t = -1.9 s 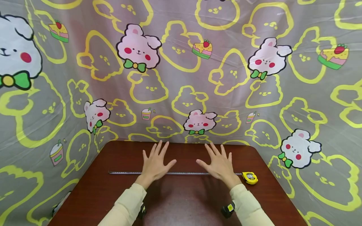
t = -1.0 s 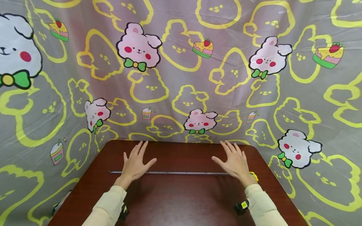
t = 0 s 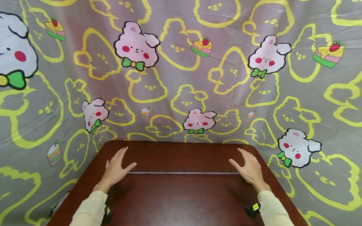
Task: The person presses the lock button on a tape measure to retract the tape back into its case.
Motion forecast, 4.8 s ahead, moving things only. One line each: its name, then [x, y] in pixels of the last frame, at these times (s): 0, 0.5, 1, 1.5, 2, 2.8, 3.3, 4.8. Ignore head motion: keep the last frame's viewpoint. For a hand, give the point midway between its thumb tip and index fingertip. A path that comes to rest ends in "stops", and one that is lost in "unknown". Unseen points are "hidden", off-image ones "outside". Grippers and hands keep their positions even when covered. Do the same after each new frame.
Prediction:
yellow tape measure: [237, 173] [237, 173] [237, 173] [237, 173] [245, 170] [241, 169] [247, 171] [257, 161]
left hand: [131, 155] [125, 158] [118, 162] [116, 166] [117, 172] [111, 172] [111, 172] [104, 159]
right hand: [235, 155] [240, 160] [247, 165] [248, 172] [247, 175] [247, 175] [249, 175] [256, 162]

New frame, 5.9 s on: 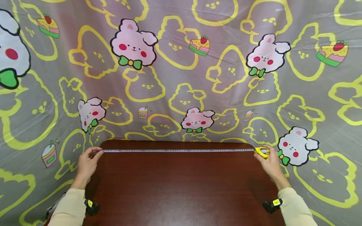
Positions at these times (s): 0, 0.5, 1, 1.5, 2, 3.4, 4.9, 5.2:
yellow tape measure: [262, 152] [263, 152] [260, 150] [257, 149] [255, 150] [245, 150] [240, 153] [239, 152]
left hand: [100, 150] [101, 149] [100, 148] [101, 147] [102, 147] [110, 147] [118, 148] [119, 148]
right hand: [260, 150] [261, 151] [257, 149] [255, 148] [252, 148] [242, 148] [237, 150] [237, 150]

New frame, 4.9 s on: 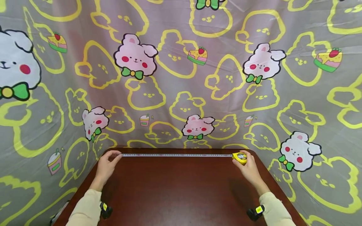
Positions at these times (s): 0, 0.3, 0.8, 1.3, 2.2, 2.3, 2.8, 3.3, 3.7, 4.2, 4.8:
yellow tape measure: [240, 158] [239, 157] [237, 158] [233, 158] [226, 160] [225, 161] [223, 162] [221, 161] [220, 161] [219, 161] [217, 161]
left hand: [120, 155] [121, 154] [124, 154] [127, 154] [132, 156] [134, 156] [136, 157] [138, 157] [138, 158] [139, 159] [141, 159]
right hand: [237, 156] [237, 156] [234, 156] [229, 157] [221, 159] [221, 159] [220, 159] [216, 160] [216, 160] stops

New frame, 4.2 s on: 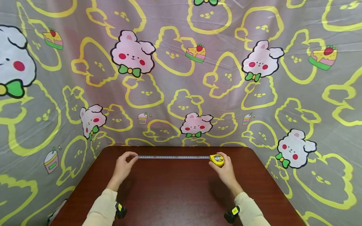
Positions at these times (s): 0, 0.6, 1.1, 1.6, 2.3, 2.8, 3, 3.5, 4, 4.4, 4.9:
yellow tape measure: [217, 159] [215, 159] [214, 160] [212, 160] [208, 160] [207, 161] [206, 162] [204, 161] [202, 162] [199, 163] [198, 163]
left hand: [137, 157] [139, 157] [143, 157] [143, 157] [147, 158] [149, 159] [150, 159] [153, 159] [155, 160] [157, 161] [161, 162]
right hand: [213, 158] [211, 158] [209, 158] [208, 158] [204, 159] [203, 160] [203, 160] [200, 160] [198, 161] [195, 162] [193, 163]

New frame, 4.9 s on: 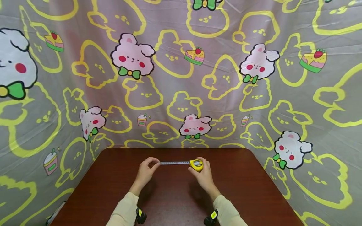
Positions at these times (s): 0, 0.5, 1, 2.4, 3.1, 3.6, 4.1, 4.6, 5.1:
yellow tape measure: [197, 164] [195, 166] [192, 166] [188, 168] [185, 169] [183, 169] [183, 169] [184, 169] [187, 169]
left hand: [160, 163] [163, 164] [163, 165] [169, 167] [173, 168] [175, 168] [176, 167] stops
right hand: [193, 164] [191, 164] [189, 165] [184, 167] [181, 169] [178, 169] [179, 169] [179, 169] [182, 169]

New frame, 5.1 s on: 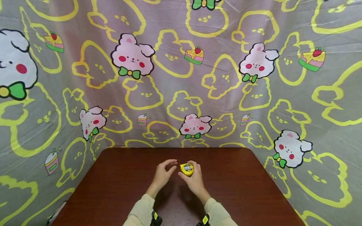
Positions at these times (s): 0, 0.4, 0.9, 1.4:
yellow tape measure: [187, 168] [190, 171] [191, 178] [190, 180]
right hand: [182, 168] [186, 171] [187, 178] [187, 180]

